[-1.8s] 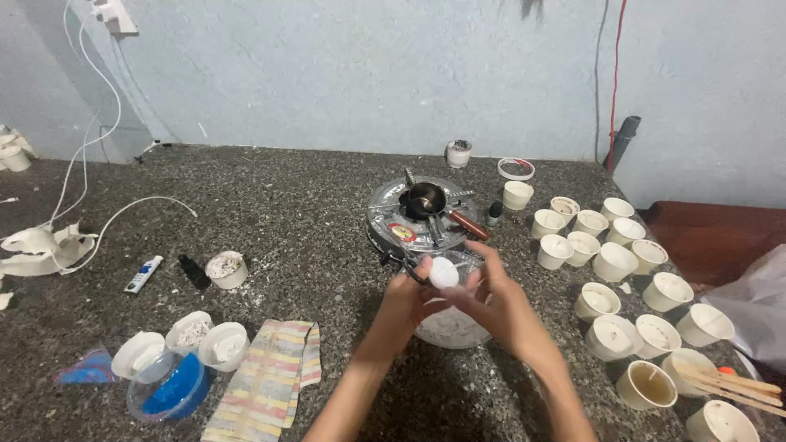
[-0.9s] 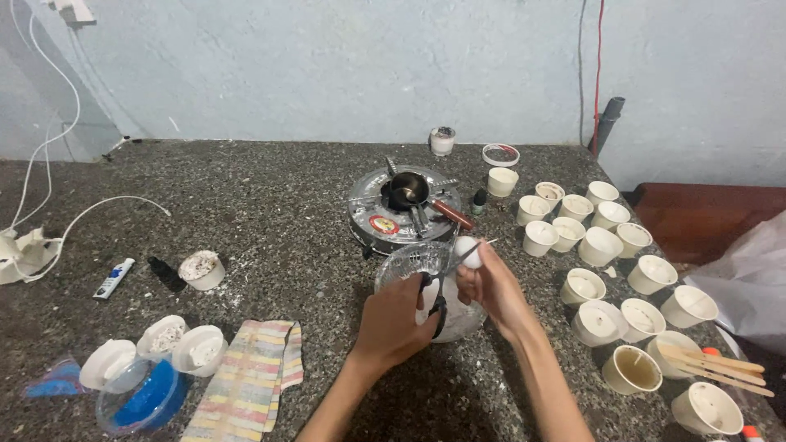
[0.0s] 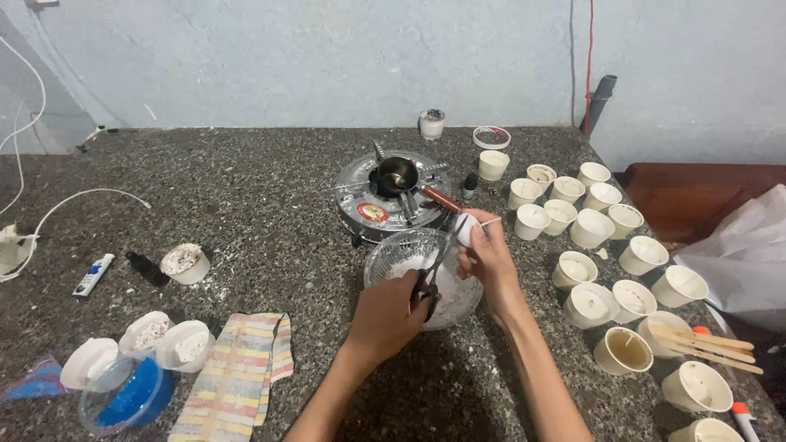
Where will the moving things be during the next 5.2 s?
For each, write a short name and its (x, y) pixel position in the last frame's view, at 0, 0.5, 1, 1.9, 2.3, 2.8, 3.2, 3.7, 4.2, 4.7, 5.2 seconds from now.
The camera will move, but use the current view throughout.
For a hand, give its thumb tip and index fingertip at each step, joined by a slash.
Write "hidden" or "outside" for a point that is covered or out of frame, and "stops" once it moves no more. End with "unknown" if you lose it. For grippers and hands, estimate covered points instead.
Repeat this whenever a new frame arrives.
left hand: (427, 300)/(423, 290) (426, 300)/(421, 290) (431, 305)/(427, 296) (430, 302)/(426, 296) (427, 299)/(422, 295) (432, 306)/(425, 301) (434, 302)/(427, 296) (425, 300)/(421, 299) (432, 307)/(425, 302) (430, 302)/(424, 298) (430, 300)/(420, 306)

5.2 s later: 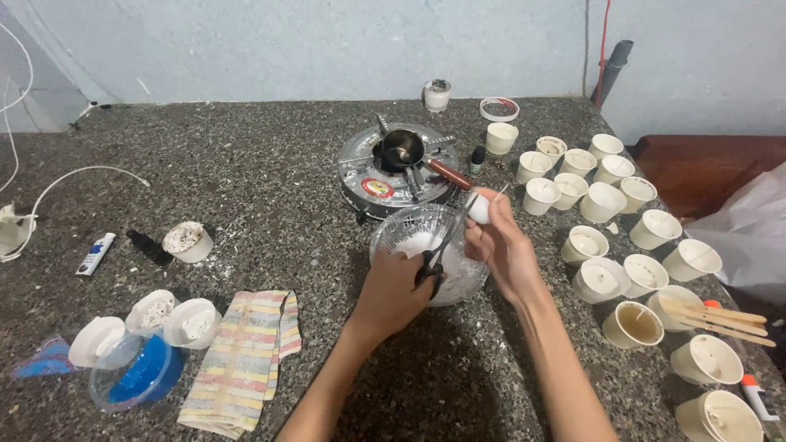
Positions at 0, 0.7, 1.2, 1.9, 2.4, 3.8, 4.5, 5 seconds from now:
right hand: (494, 197)/(477, 192) (484, 205)/(477, 199) (486, 206)/(472, 198) (499, 218)/(481, 200) (492, 213)/(482, 200) (485, 208)/(473, 199) (486, 201)/(468, 191) (474, 204)/(473, 183)

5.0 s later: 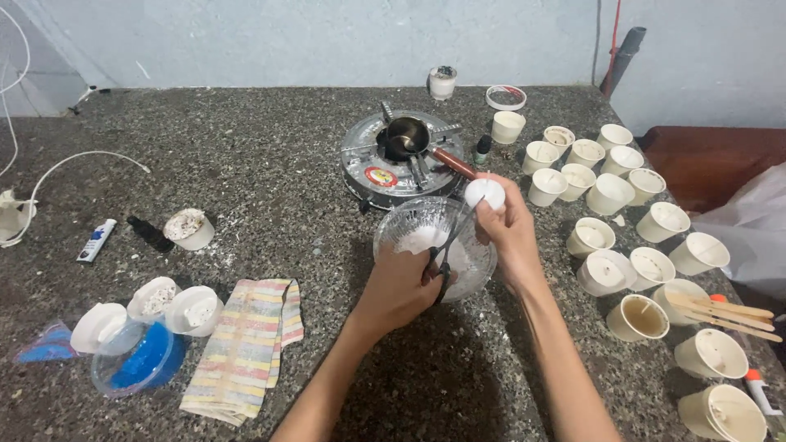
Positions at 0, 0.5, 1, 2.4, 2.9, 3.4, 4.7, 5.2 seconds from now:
small white candle: (484, 195) (487, 198) (483, 204) (484, 203) (478, 211) (480, 210) (485, 207) (476, 204)
left hand: (443, 271)/(437, 276) (442, 271)/(431, 276) (441, 271)/(434, 274) (444, 276)/(436, 255) (435, 262)/(420, 272) (447, 272)/(436, 273) stops
right hand: (481, 195)/(481, 173) (497, 193)/(479, 180) (498, 193)/(471, 195) (494, 195)/(476, 187) (487, 203)/(475, 196) (489, 202)/(478, 197) (498, 193)/(481, 208) (489, 195)/(479, 193)

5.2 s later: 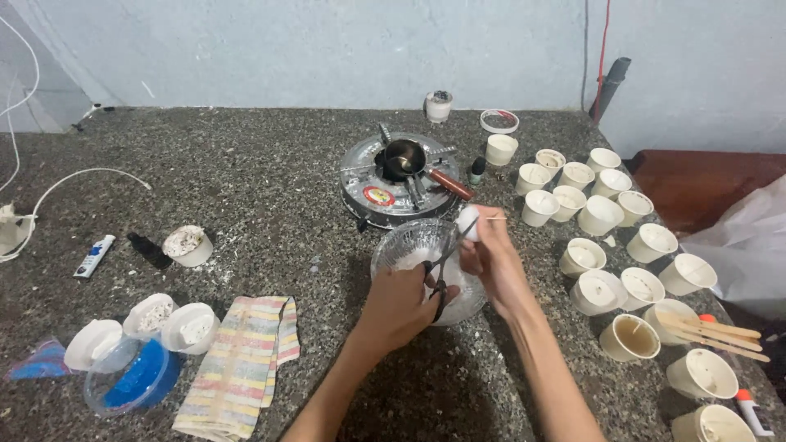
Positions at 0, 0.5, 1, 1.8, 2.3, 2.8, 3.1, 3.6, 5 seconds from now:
left hand: (446, 285)/(432, 285) (441, 281)/(429, 298) (443, 281)/(429, 300) (438, 276)/(428, 291) (436, 276)/(421, 298) (437, 280)/(427, 291) (438, 278)/(432, 291) (432, 281)/(425, 294) (436, 278)/(431, 283)
right hand: (482, 214)/(472, 212) (470, 216)/(471, 200) (459, 227)/(473, 194) (458, 230)/(471, 192) (454, 234)/(477, 195) (460, 233)/(472, 196) (467, 227)/(473, 192) (473, 228)/(467, 197) (472, 222)/(473, 189)

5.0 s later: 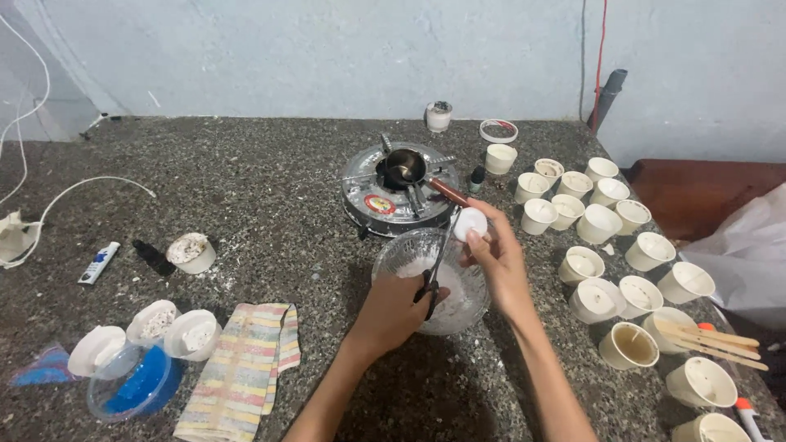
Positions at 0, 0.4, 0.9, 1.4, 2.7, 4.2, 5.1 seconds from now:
small white candle: (469, 225) (469, 230) (473, 228) (472, 231) (471, 225) (491, 217) (476, 229)
left hand: (438, 287)/(433, 292) (442, 294)/(428, 306) (443, 293)/(423, 307) (434, 290)/(427, 308) (436, 289)/(424, 307) (440, 297)/(429, 313) (443, 291)/(438, 314)
right hand: (473, 231)/(474, 199) (456, 244)/(464, 207) (456, 243)/(469, 210) (460, 242)/(467, 205) (472, 234)/(480, 206) (478, 231)/(503, 199) (499, 227)/(474, 207)

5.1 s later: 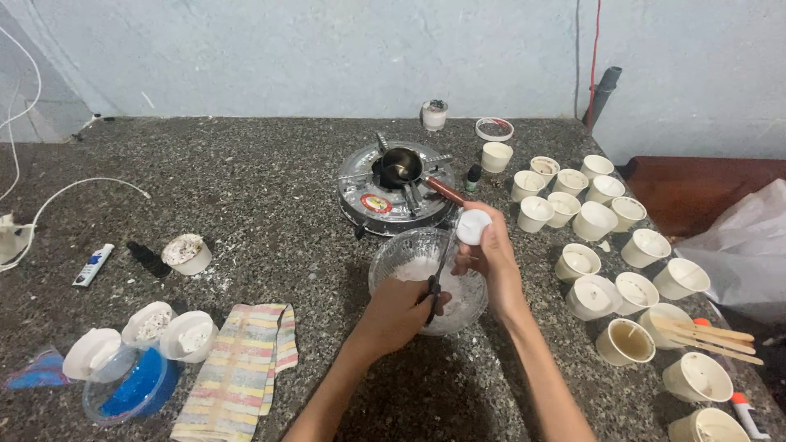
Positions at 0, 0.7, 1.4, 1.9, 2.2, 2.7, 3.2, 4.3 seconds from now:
left hand: (440, 289)/(436, 312) (434, 292)/(432, 304) (449, 295)/(416, 313) (444, 295)/(413, 312) (446, 298)/(417, 316) (439, 295)/(434, 312) (435, 290)/(428, 304) (440, 284)/(422, 307)
right hand: (495, 224)/(471, 205) (498, 220)/(474, 207) (492, 220)/(471, 216) (487, 223)/(466, 218) (494, 220)/(484, 225) (506, 219)/(474, 217) (476, 228)/(457, 218) (487, 224)/(459, 210)

